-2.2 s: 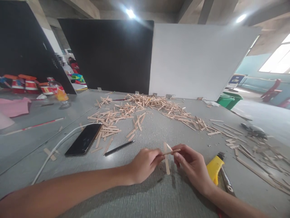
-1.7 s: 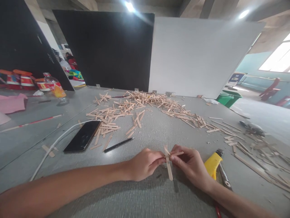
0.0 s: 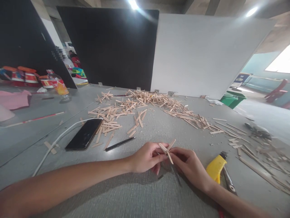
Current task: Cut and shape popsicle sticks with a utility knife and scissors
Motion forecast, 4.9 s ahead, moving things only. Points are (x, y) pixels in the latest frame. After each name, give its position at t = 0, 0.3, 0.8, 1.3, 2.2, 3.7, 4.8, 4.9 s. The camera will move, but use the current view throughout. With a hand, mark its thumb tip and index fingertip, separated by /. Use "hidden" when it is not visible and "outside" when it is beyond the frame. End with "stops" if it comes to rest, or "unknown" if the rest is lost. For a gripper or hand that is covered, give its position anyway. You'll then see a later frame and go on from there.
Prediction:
left hand: (171, 156)/(174, 154) (170, 156)/(170, 161) (171, 157)/(170, 161) (173, 158)/(173, 163) (171, 160)/(171, 164) (173, 159)/(171, 154) stops

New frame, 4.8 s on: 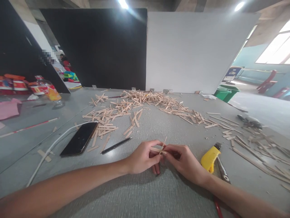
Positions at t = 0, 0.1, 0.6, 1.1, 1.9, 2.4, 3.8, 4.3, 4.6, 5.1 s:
crossed popsicle stick assembly: (161, 151) (161, 151) (161, 151) (159, 151) (164, 145) (166, 147) (162, 151) (164, 152) (164, 157) (165, 157)
left hand: (166, 157)/(167, 149) (166, 158)/(166, 150) (168, 159)/(162, 150) (168, 158)/(160, 151) (164, 150)/(167, 150) (168, 160)/(165, 143) (162, 152)/(167, 152) (158, 154)/(164, 160) (156, 159)/(162, 165) (158, 158)/(162, 165)
right hand: (162, 153)/(164, 161) (162, 154)/(163, 162) (161, 153)/(161, 161) (160, 153)/(160, 162) (167, 144)/(168, 149) (170, 142)/(172, 151) (165, 154)/(169, 157) (165, 151)/(168, 160) (163, 160)/(168, 167) (164, 158)/(167, 164)

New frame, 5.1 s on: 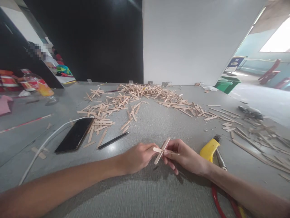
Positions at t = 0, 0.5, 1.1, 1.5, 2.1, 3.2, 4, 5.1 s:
crossed popsicle stick assembly: (162, 151) (159, 141) (159, 140) (159, 139) (160, 146) (161, 149) (161, 140) (162, 143)
left hand: (155, 153)/(160, 159) (154, 145)/(163, 143) (160, 141)/(160, 147) (159, 141)/(157, 146) (160, 145)/(167, 143) (160, 145)/(162, 149) (157, 139)/(157, 144) (159, 144)/(158, 150)
right hand: (160, 153)/(164, 159) (160, 151)/(163, 155) (162, 144)/(162, 142) (164, 149)/(165, 151) (165, 143)/(166, 146) (164, 141)/(163, 149) (158, 153)/(159, 150) (161, 145)/(158, 148)

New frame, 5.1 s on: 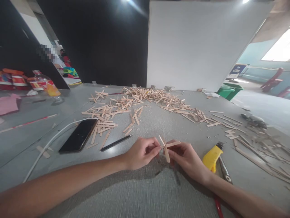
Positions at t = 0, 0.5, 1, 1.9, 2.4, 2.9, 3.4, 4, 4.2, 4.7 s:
crossed popsicle stick assembly: (165, 148) (166, 152) (164, 144) (162, 144) (162, 145) (159, 147) (161, 148) (161, 149) (161, 149) (161, 152)
left hand: (162, 149)/(161, 154) (162, 156)/(161, 161) (158, 148)/(161, 149) (164, 148)/(165, 138) (161, 142)/(163, 144) (164, 152)/(160, 148) (165, 152)/(164, 151) (165, 153)/(165, 148) (166, 153)/(165, 149) (165, 156)/(164, 153)
right hand: (165, 149)/(162, 153) (163, 156)/(161, 154) (166, 150)/(164, 142) (165, 152)/(173, 164) (167, 147)/(169, 157) (166, 148)/(167, 158) (166, 147)/(167, 161) (164, 148)/(164, 160) (164, 148)/(164, 161) (164, 150)/(166, 164)

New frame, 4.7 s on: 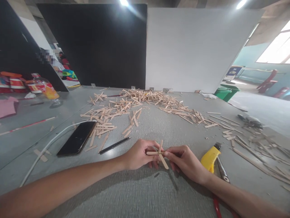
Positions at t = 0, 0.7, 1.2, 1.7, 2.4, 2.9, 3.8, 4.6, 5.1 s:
crossed popsicle stick assembly: (159, 153) (163, 144) (161, 148) (161, 149) (161, 145) (162, 144) (174, 152) (164, 151) (163, 151)
left hand: (164, 158)/(163, 155) (161, 147)/(156, 153) (156, 153)/(154, 161) (158, 155)/(150, 165) (158, 146)/(151, 159) (160, 144)/(156, 158) (166, 156)/(167, 171) (161, 156)/(158, 166) (161, 156)/(159, 166)
right hand: (163, 152)/(165, 166) (165, 146)/(161, 154) (163, 150)/(161, 160) (162, 151)/(161, 162) (164, 148)/(160, 157) (165, 147)/(160, 156) (178, 155)/(173, 173) (164, 152)/(165, 166) (162, 151)/(164, 165)

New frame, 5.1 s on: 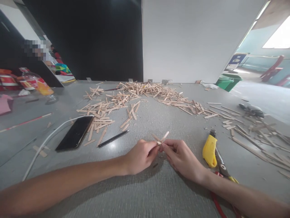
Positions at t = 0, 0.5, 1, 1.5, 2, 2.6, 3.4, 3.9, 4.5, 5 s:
crossed popsicle stick assembly: (160, 142) (161, 143) (159, 146) (158, 138) (157, 141) (158, 142) (159, 143) (158, 139) (154, 133) (160, 134)
left hand: (159, 148)/(157, 157) (159, 150)/(161, 153) (154, 152)/(157, 154) (155, 143)/(155, 150) (154, 147)/(154, 152) (155, 149)/(159, 150) (154, 153)/(159, 149) (155, 143)/(158, 148) (151, 135)/(154, 141) (156, 141)/(154, 128)
right hand: (160, 143)/(162, 156) (158, 146)/(165, 160) (156, 149)/(165, 161) (160, 141)/(160, 151) (158, 143)/(162, 155) (158, 145)/(160, 158) (160, 149)/(162, 161) (159, 142)/(161, 152) (161, 142)/(160, 146) (167, 136)/(162, 136)

